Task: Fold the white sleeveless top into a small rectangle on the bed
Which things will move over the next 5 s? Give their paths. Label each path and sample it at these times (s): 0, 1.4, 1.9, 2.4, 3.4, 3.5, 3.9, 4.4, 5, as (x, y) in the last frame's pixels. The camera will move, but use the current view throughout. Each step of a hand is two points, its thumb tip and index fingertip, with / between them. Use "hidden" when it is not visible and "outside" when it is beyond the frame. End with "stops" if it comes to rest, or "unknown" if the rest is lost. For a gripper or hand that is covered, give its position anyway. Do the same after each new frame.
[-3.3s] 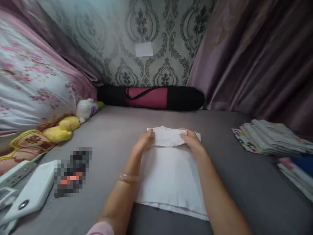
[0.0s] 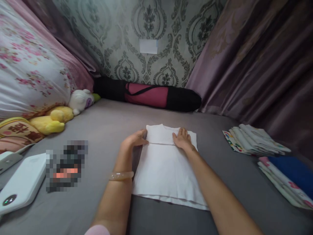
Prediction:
white top: (169, 166) (168, 162) (171, 163) (174, 164) (175, 165) (175, 165) (174, 164) (177, 155) (176, 142)
left hand: (147, 142)/(149, 133) (156, 137)/(157, 129) (152, 183)/(161, 169) (134, 189)/(144, 182) (132, 188)/(139, 187) (131, 187)/(138, 186) (131, 187)/(138, 188) (138, 162)/(143, 160) (146, 131)/(150, 128)
right hand: (175, 132)/(182, 128) (168, 142)/(167, 131) (196, 186)/(188, 171) (208, 218)/(192, 213) (217, 198)/(211, 196) (218, 201)/(210, 196) (220, 201)/(212, 197) (216, 174)/(216, 172) (210, 138)/(209, 136)

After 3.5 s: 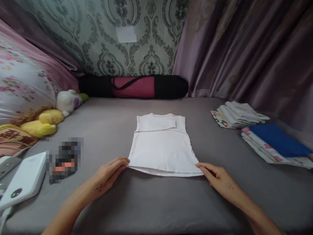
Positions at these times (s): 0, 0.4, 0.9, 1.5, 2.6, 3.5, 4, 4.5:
white top: (162, 146) (162, 145) (163, 136) (163, 126) stops
left hand: (124, 168)/(130, 167) (124, 169)/(131, 169) (127, 147)/(132, 145) (134, 120)/(137, 117) (141, 114)/(141, 117) (146, 115)/(146, 115) (156, 122)/(155, 117) (156, 122)/(149, 116)
right hand: (201, 168)/(196, 167) (203, 169)/(197, 167) (199, 147)/(199, 146) (192, 118)/(194, 116) (182, 115)/(183, 117) (179, 115)/(178, 113) (158, 123)/(157, 117) (169, 120)/(175, 115)

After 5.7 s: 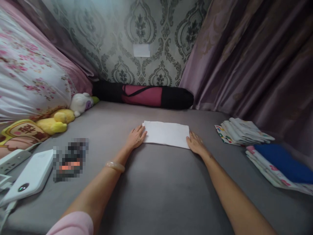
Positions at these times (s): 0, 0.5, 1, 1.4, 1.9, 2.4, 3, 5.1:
left hand: (146, 132)/(145, 127) (147, 134)/(147, 128) (146, 134)/(147, 129) (145, 133)/(147, 130) (143, 132)/(145, 130) (140, 130)/(143, 128) (139, 129)/(143, 127) (166, 131)/(166, 125)
right hand: (188, 137)/(190, 133) (177, 130)/(180, 124) (174, 131)/(177, 127) (164, 131)/(165, 126) (154, 129)/(155, 125) (148, 130)/(149, 125) (141, 131)/(144, 126) (181, 126)/(179, 125)

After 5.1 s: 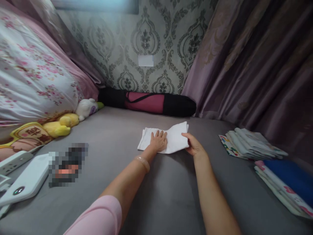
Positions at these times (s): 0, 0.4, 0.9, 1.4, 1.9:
white top: (166, 140) (156, 139) stops
left hand: (166, 139)/(167, 133) (165, 143)/(164, 135) (144, 139)/(145, 139) (140, 135)/(144, 142) (143, 141)/(143, 143)
right hand: (181, 135)/(179, 133) (162, 128)/(165, 129) (147, 134)/(147, 134) (144, 135)/(145, 138) (151, 131)/(149, 134)

